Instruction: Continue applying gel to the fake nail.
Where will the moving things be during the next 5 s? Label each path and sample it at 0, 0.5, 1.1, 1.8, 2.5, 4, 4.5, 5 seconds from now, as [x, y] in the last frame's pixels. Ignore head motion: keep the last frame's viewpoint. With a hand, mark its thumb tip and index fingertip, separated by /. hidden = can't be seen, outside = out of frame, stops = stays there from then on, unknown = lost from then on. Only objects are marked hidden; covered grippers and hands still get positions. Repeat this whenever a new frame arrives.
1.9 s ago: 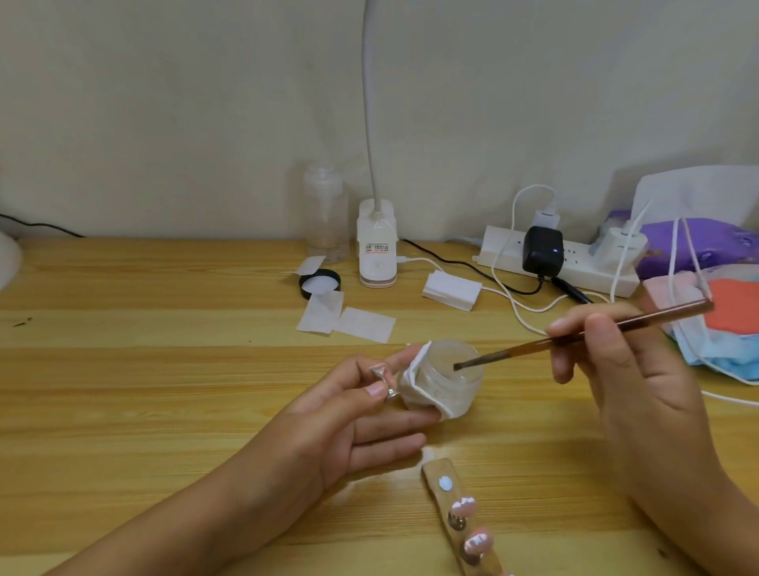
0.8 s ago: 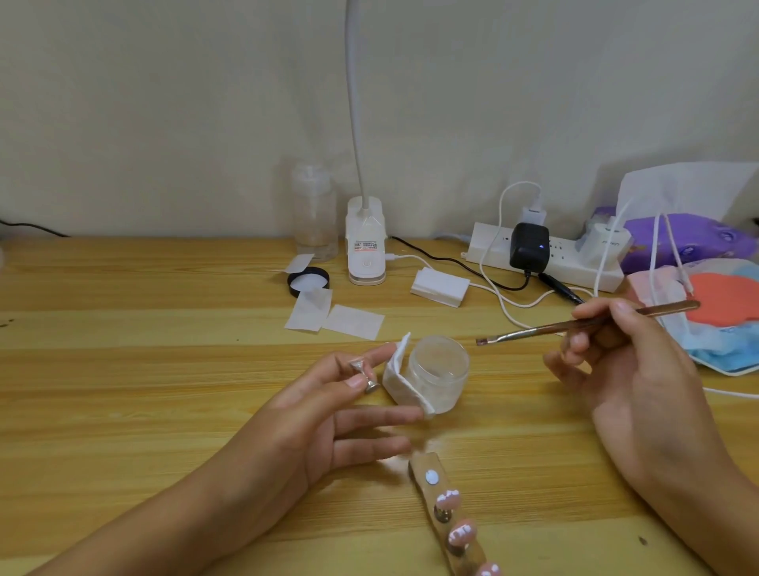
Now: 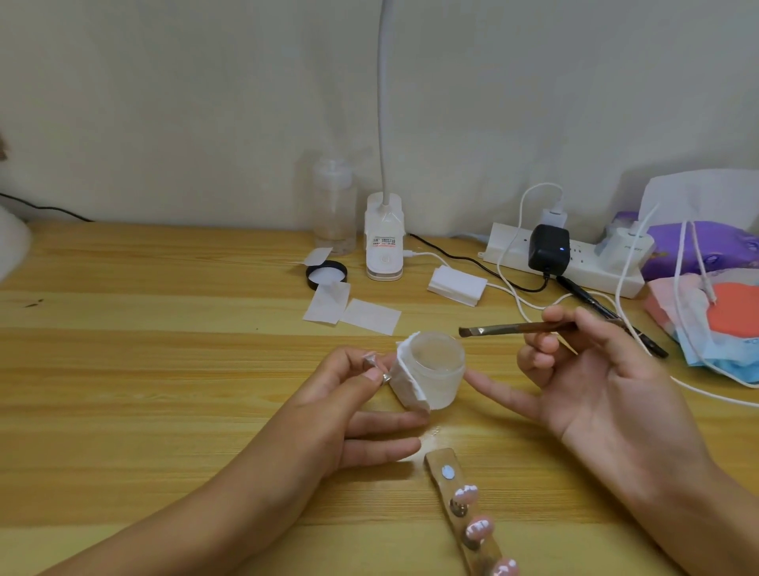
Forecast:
brown-handled nail brush: [555, 327] [570, 335] [546, 364] [537, 374] [551, 371] [549, 369] [554, 385] [598, 306]
small pink fake nail on metal stand: [374, 363] [384, 382] [421, 414] [420, 416] [426, 415] [428, 420] [426, 425] [410, 400]
left hand: [389, 373]/[398, 376] [395, 399]/[382, 396] [416, 440]/[416, 429] [419, 438]/[414, 433] [424, 442]/[425, 427] [422, 442]/[421, 434] [425, 452]/[413, 441] [401, 419]/[402, 410]
right hand: [570, 309]/[551, 316] [589, 321]/[571, 322] [560, 359]/[539, 363] [546, 374]/[517, 364] [562, 377]/[538, 373] [558, 364]/[531, 364] [556, 388]/[533, 392] [632, 283]/[590, 287]

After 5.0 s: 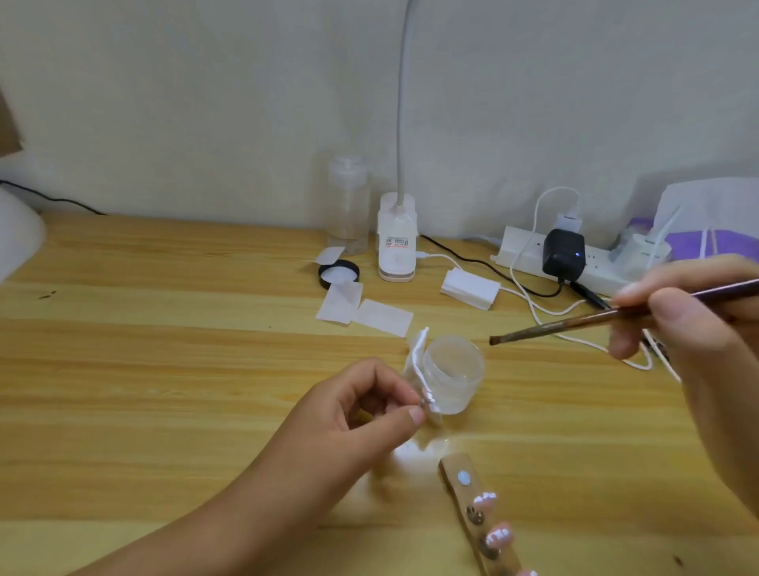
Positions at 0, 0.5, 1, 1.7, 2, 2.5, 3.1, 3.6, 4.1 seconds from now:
brown-handled nail brush: [629, 312] [478, 303] [565, 302] [589, 336] [594, 337] [601, 341] [591, 349] [565, 376] [560, 368]
small pink fake nail on metal stand: [429, 403] [420, 390] [423, 390] [424, 390] [425, 390] [429, 394] [441, 411] stops
left hand: [421, 422]/[421, 413] [419, 416]/[419, 408] [418, 415]/[420, 405] [422, 416]/[425, 411] [421, 419]/[424, 410] [426, 421]/[425, 415] [439, 436]/[434, 419] [438, 434]/[434, 422] [442, 437]/[442, 425]
right hand: [667, 290]/[619, 293] [454, 310]/[450, 322] [544, 307]/[519, 307] [593, 325]/[569, 325] [596, 324]/[576, 327] [608, 345]/[585, 336] [599, 338]/[584, 347] [591, 359]/[547, 371] [590, 352]/[535, 358]

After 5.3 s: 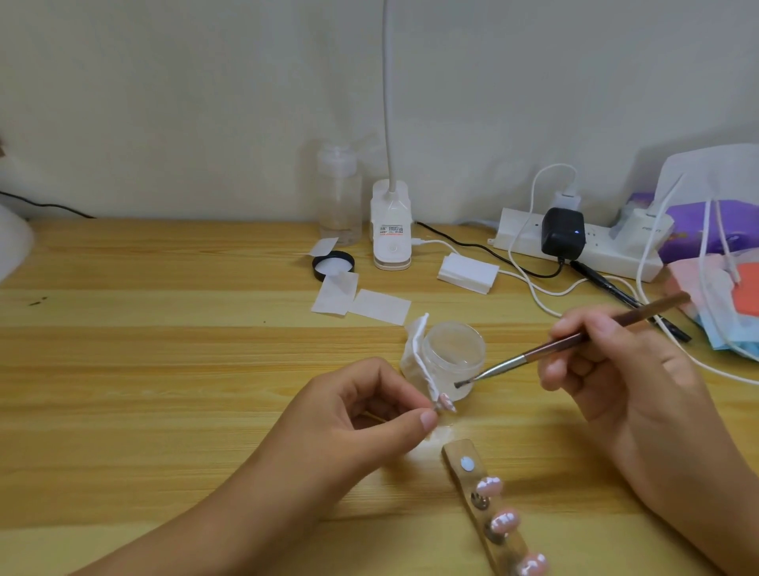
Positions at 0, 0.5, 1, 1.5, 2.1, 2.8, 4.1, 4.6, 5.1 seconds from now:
brown-handled nail brush: [573, 340] [558, 367] [562, 346] [566, 357] [583, 328] [585, 250] [604, 328] [606, 332] [617, 346]
small pink fake nail on metal stand: [445, 403] [438, 391] [445, 400] [438, 399] [481, 444] stops
pink and white fake nail on metal stand: [487, 489] [487, 489] [487, 489] [487, 489] [487, 489] [484, 480] [433, 391] [434, 392] [444, 397]
left hand: [438, 427]/[429, 416] [435, 418]/[431, 409] [438, 419]/[444, 410] [441, 431]/[440, 411] [489, 459]/[492, 435] [511, 510]/[501, 453] [447, 424]/[458, 396] [439, 421]/[453, 397] [446, 439]/[445, 410]
right hand: [602, 321]/[555, 335] [590, 346]/[543, 365] [592, 323]/[539, 336] [594, 325]/[552, 357] [600, 300]/[573, 322] [549, 248]/[528, 270] [621, 323]/[576, 316] [604, 319]/[577, 321] [617, 356]/[584, 346]

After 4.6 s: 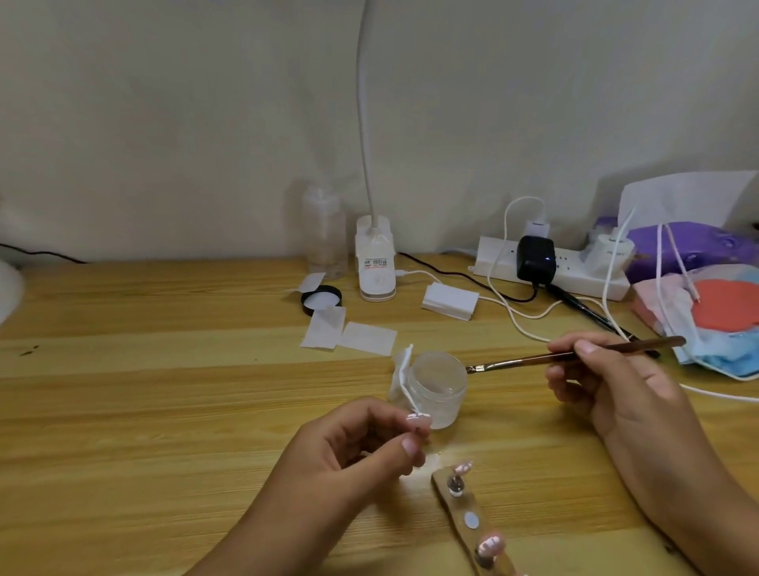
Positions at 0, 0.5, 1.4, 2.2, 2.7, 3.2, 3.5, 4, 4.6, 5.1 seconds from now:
brown-handled nail brush: [575, 355] [583, 369] [553, 392] [554, 393] [551, 388] [547, 379] [540, 395] [537, 390] [551, 372] [550, 377]
pink and white fake nail on metal stand: [417, 423] [426, 428] [437, 442] [439, 446] [439, 444] [444, 452] [444, 453] [442, 458] [438, 445] [437, 445]
left hand: [422, 452]/[435, 427] [428, 469]/[428, 440] [434, 467]/[437, 452] [431, 466]/[430, 459] [435, 465]/[433, 455] [438, 472]/[440, 463] [438, 473]/[439, 462] [437, 475]/[439, 466] [438, 473]/[435, 466] [439, 474]/[434, 469]
right hand: [573, 342]/[548, 347] [586, 378]/[554, 371] [562, 394]/[542, 393] [550, 390]/[526, 393] [568, 397]/[533, 386] [569, 376]/[526, 371] [568, 391]/[525, 387] [557, 384]/[518, 380] [560, 360]/[529, 365] [563, 374]/[523, 369]

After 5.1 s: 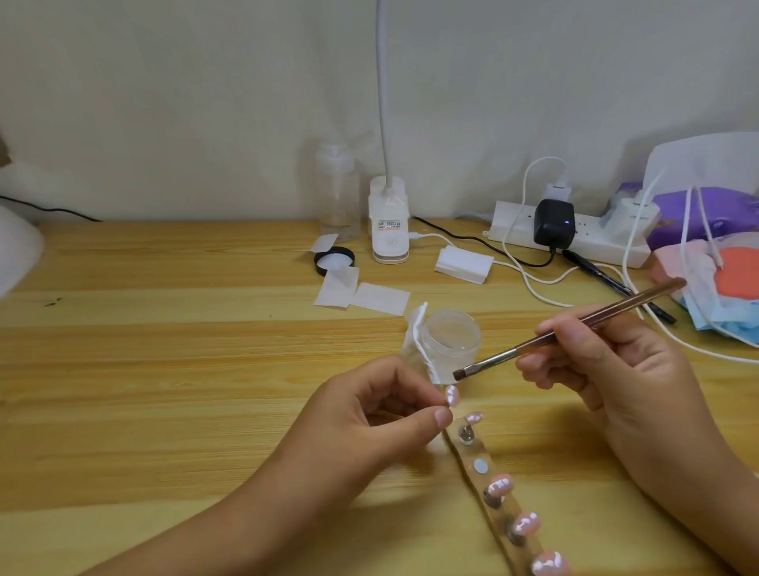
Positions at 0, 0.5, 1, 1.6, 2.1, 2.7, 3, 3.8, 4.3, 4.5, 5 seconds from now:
brown-handled nail brush: [569, 329] [563, 351] [574, 347] [570, 350] [577, 343] [563, 348] [560, 347] [570, 346] [574, 334] [569, 345] [564, 346]
right hand: [585, 323]/[541, 323] [561, 359]/[540, 351] [573, 353]/[549, 346] [565, 353]/[539, 350] [560, 351]/[533, 341] [582, 329]/[532, 341] [577, 332]/[527, 339] [587, 330]/[540, 341] [590, 323]/[539, 330] [583, 333]/[538, 341] [576, 334]/[531, 341]

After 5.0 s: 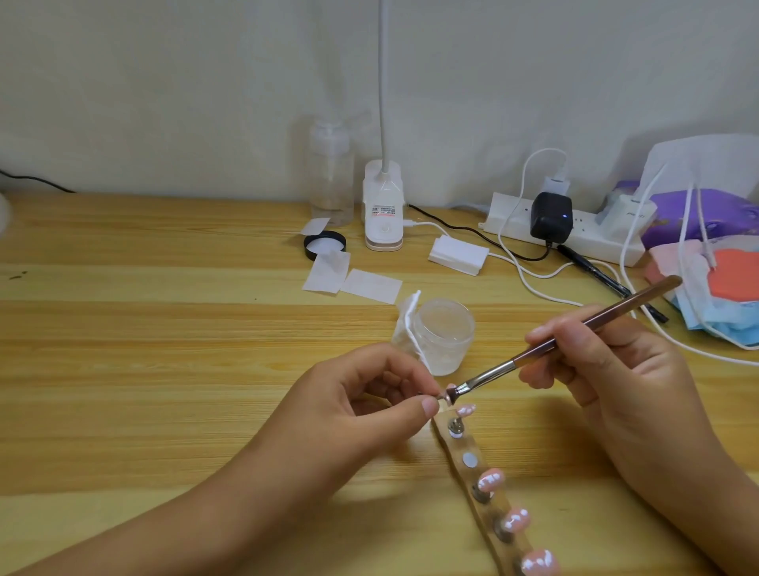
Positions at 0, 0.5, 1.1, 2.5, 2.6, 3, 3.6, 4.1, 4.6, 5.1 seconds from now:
brown-handled nail brush: [565, 337] [565, 334] [570, 331] [649, 291] [658, 287] [641, 293] [626, 295] [614, 305] [618, 305] [512, 243]
pink and white fake nail on metal stand: [448, 393] [446, 393] [448, 391] [399, 338] [388, 330] [491, 463] [486, 449] stops
pink and white fake nail on metal stand: [489, 483] [489, 483] [489, 483] [489, 483] [489, 483] [489, 483] [489, 483] [494, 487] [468, 448] [425, 364]
left hand: [441, 414]/[445, 403] [441, 407]/[444, 402] [441, 412]/[443, 402] [431, 376]/[414, 345] [425, 370]/[404, 344] [493, 481]/[478, 456] [491, 497]/[492, 499] [506, 510]/[477, 502] [496, 488]/[474, 479] [437, 410]/[441, 377]
right hand: [580, 324]/[529, 332] [579, 320]/[526, 326] [582, 324]/[528, 325] [620, 290]/[600, 262] [634, 281]/[618, 253] [618, 286]/[594, 269] [607, 304]/[579, 284] [589, 310]/[555, 291] [594, 306]/[563, 292] [492, 256]/[473, 256]

